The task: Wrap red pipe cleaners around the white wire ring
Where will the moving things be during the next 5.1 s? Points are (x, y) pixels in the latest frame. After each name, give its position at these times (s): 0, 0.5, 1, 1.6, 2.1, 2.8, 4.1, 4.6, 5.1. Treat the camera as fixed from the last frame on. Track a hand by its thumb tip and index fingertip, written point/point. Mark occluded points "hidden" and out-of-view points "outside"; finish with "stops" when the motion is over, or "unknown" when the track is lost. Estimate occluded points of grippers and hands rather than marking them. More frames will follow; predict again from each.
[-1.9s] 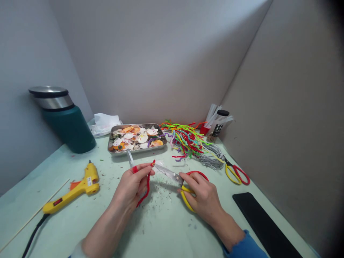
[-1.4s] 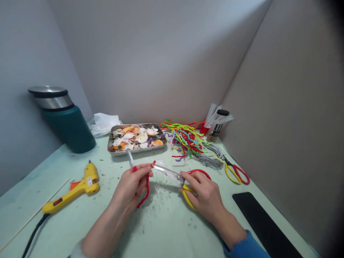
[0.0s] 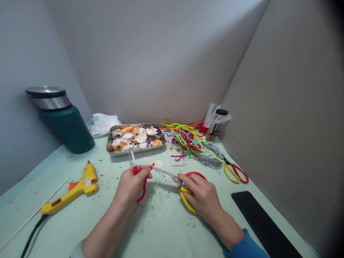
red pipe cleaner: (145, 188) (145, 187) (147, 184) (148, 178) (148, 178) (150, 179) stops
left hand: (153, 168)/(151, 174) (152, 166)/(151, 171) (154, 165)/(151, 167) stops
right hand: (186, 187)/(179, 176) (179, 191)/(177, 179) stops

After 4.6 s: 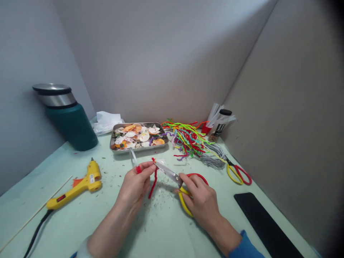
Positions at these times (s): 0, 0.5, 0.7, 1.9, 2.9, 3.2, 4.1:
large scissors with red and yellow handles: (180, 180) (179, 181) (179, 181) (203, 180) stops
red pipe cleaner: (155, 179) (155, 179) (155, 180) (157, 182) (155, 179) (151, 180) (151, 171)
left hand: (158, 165)/(155, 165) (159, 165)/(155, 166) (159, 165)/(155, 166) (163, 168)/(162, 169) (161, 168)/(161, 170) (159, 167)/(158, 169) (156, 162)/(156, 163)
right hand: (179, 189)/(180, 176) (180, 189)/(180, 177) (181, 189)/(180, 177) (165, 165)/(162, 164) (156, 152)/(156, 153) (163, 148)/(162, 148) (153, 145)/(146, 146)

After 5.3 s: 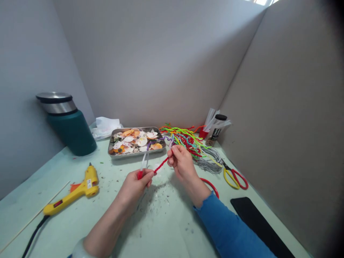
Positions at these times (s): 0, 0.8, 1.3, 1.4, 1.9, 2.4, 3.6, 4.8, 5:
white ring partly wrapped in red: (141, 171) (140, 165) (146, 164) (146, 164) (147, 163) (148, 165) (145, 168) (149, 168) (150, 170)
red pipe cleaner: (162, 165) (157, 160) (150, 163) (150, 163) (151, 163) (161, 167) (160, 167) (156, 155) (155, 158)
left hand: (157, 171)/(155, 177) (149, 162)/(149, 165) (146, 167)/(151, 168) (148, 167)/(151, 169) (149, 166)/(151, 164) (151, 166)/(150, 163) (145, 165)/(144, 167) (149, 166)/(150, 169) (151, 169)/(152, 171)
right hand: (173, 146)/(173, 150) (162, 161)/(159, 162) (155, 162)/(154, 165) (154, 163)/(153, 166) (154, 163)/(153, 166) (153, 164)/(151, 167) (150, 166)/(151, 168) (153, 163)/(153, 167) (153, 167)/(155, 168)

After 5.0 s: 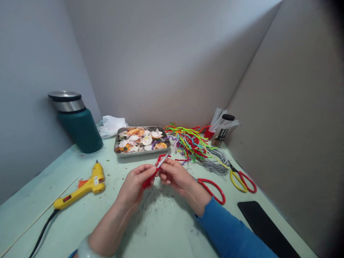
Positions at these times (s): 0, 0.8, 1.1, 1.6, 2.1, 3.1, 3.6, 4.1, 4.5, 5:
white ring partly wrapped in red: (156, 169) (156, 170) (159, 168) (160, 173) (161, 171) (157, 168) (154, 166) (155, 166) (157, 167) (155, 154)
red pipe cleaner: (161, 157) (141, 155) (138, 158) (148, 157) (154, 151) (152, 164) (167, 177) (165, 188) (165, 198) (154, 179)
left hand: (157, 168)/(158, 170) (158, 168)/(158, 171) (160, 167)/(158, 172) (165, 175)/(164, 178) (165, 175)/(163, 175) (158, 171)/(157, 173) (154, 165)/(154, 166) (155, 165)/(155, 169) (159, 167)/(154, 158) (138, 154)/(135, 155)
right hand: (159, 167)/(160, 168) (156, 170)/(156, 174) (163, 170)/(166, 178) (162, 166)/(159, 169) (162, 165)/(160, 168) (159, 169)/(154, 171) (161, 173)/(155, 171) (164, 169)/(156, 168) (164, 164)/(164, 168) (167, 156)/(167, 160)

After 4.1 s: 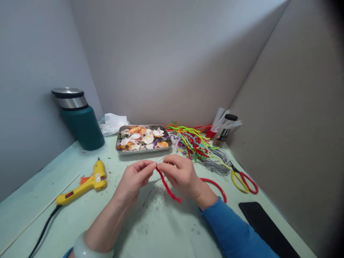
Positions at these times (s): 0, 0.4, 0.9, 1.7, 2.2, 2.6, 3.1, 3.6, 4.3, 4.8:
white ring partly wrapped in red: (157, 165) (159, 166) (157, 153) (152, 157) (152, 158) (152, 157) (152, 157) (152, 157) (152, 156) (149, 154)
red pipe cleaner: (167, 187) (167, 197) (156, 177) (142, 203) (142, 203) (142, 202) (141, 200) (141, 199) (161, 178) (158, 177)
left hand: (157, 164)/(157, 168) (161, 166)/(156, 157) (141, 153)/(137, 153) (160, 165)/(159, 162) (160, 166)/(159, 163) (159, 165)/(160, 162) (158, 165)/(158, 165) (158, 166)/(159, 167) (158, 165)/(159, 161) (152, 161)/(154, 161)
right hand: (166, 168)/(158, 167) (166, 163)/(167, 167) (169, 155)/(169, 159) (160, 164)/(161, 169) (160, 163)/(163, 169) (160, 161)/(163, 168) (160, 162)/(162, 170) (160, 164)/(163, 171) (159, 161)/(162, 169) (157, 167)/(155, 162)

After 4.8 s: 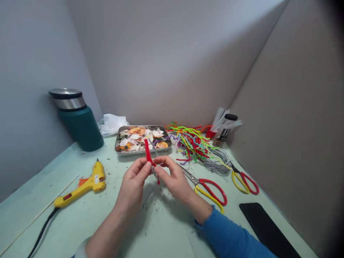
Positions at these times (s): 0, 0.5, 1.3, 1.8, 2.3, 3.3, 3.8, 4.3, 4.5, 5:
white ring partly wrapped in red: (148, 155) (156, 154) (164, 157) (164, 159) (160, 157) (173, 177) (176, 183) (172, 170) (167, 166) (163, 164)
red pipe cleaner: (157, 178) (160, 182) (157, 164) (156, 163) (160, 171) (165, 170) (163, 174) (163, 167) (158, 165) (160, 160)
left hand: (152, 162)/(154, 162) (153, 161)/(155, 165) (156, 163)/(155, 167) (156, 163)/(155, 164) (151, 161)/(151, 160) (166, 175)/(164, 177) (161, 177)/(162, 169) (160, 169)/(162, 168) (157, 166)/(157, 165) (158, 166)/(157, 162)
right hand: (156, 168)/(154, 163) (155, 167)/(158, 169) (158, 163)/(158, 165) (155, 166)/(157, 172) (155, 171)/(154, 173) (169, 166)/(166, 168) (165, 172)/(164, 177) (167, 165)/(163, 167) (173, 154)/(167, 158) (166, 166)/(161, 166)

